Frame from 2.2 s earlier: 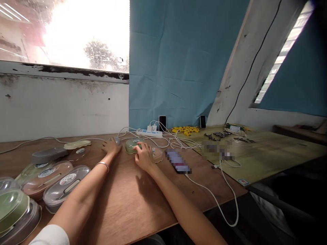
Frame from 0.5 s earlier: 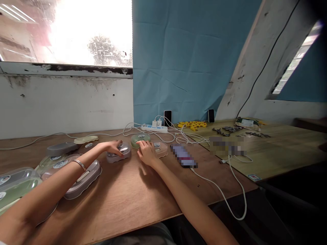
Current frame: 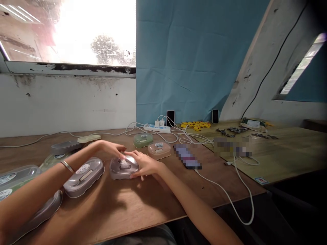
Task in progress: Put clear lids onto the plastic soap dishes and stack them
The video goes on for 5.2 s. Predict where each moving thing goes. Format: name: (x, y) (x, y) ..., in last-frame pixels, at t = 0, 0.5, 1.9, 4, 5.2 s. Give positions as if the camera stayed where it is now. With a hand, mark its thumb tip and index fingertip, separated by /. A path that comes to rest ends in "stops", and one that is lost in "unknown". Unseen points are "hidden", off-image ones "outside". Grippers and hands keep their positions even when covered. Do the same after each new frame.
gray soap dish with clear lid: (124, 167) (137, 194) (123, 208) (113, 140) hidden
green soap dish with clear lid: (13, 191) (13, 191) (13, 191) (99, 173) (118, 133)
gray soap dish with clear lid: (45, 211) (45, 211) (45, 211) (106, 189) (119, 142)
cream soap dish base: (89, 138) hidden (123, 230) hidden hidden
right hand: (131, 179)/(124, 154) (148, 216)/(139, 185) (138, 241)/(132, 194) (114, 190)/(126, 162) (118, 146)/(130, 129)

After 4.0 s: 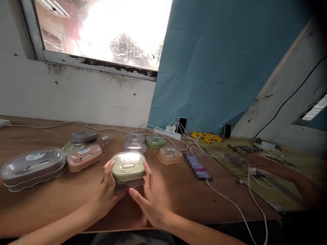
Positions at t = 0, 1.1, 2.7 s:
green soap dish with clear lid: (128, 167) (134, 132) (133, 132)
gray soap dish with clear lid: (129, 184) (133, 141) (133, 142)
pink soap dish with clear lid: (85, 157) (85, 157) (105, 158)
left hand: (124, 181)/(115, 161) (132, 138)/(129, 130) (101, 170)/(107, 160)
right hand: (133, 186)/(144, 161) (131, 144)/(144, 130) (141, 167)/(149, 148)

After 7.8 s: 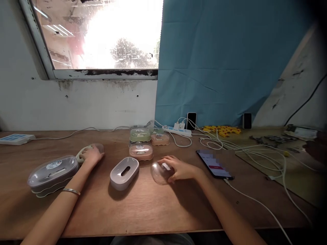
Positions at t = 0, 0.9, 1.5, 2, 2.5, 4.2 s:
gray slotted soap dish body: (124, 173) (125, 169) (149, 188) (176, 192) (155, 202) (107, 162)
clear lid with sticker: (162, 172) (168, 164) (172, 164) stops
clear lid with sticker: (96, 149) (124, 165) (148, 183) (176, 186) (156, 195) (107, 158)
cream soap dish base: (83, 154) (83, 154) (86, 154) (130, 178) (149, 222) (108, 170)
left hand: (101, 151)/(95, 148) (128, 179)/(124, 160) (107, 156)/(104, 151) (123, 191)/(129, 192) (139, 223)/(133, 221) (108, 179)/(96, 165)
right hand: (169, 183)/(158, 164) (164, 171)/(162, 150) (159, 210)/(145, 178) (183, 209)/(175, 176) (162, 233)/(158, 184) (159, 223)/(157, 185)

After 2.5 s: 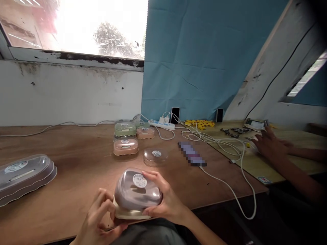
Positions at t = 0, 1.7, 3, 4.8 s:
gray slotted soap dish body: (138, 193) (88, 159) (86, 139) (104, 132)
clear lid with sticker: (139, 186) (87, 155) (85, 137) (105, 130)
cream soap dish base: (130, 213) (89, 167) hidden hidden
left hand: (121, 215)/(114, 215) (89, 176)/(74, 162) (85, 138)/(83, 134) unknown
right hand: (143, 221)/(141, 176) (142, 211)/(140, 177) (143, 207)/(138, 182) (143, 205)/(137, 183)

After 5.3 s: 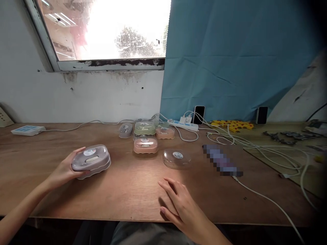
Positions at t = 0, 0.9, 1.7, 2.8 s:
gray soap dish with clear lid: (90, 158) hidden (109, 144) (109, 144)
gray soap dish with cream base: (93, 171) (146, 177) (146, 181) (149, 193)
clear lid with sticker: (177, 158) (176, 158) (148, 175) (150, 186)
right hand: (164, 206)/(158, 184) (181, 170)/(175, 146) (159, 196)/(146, 167) (158, 217)/(145, 178)

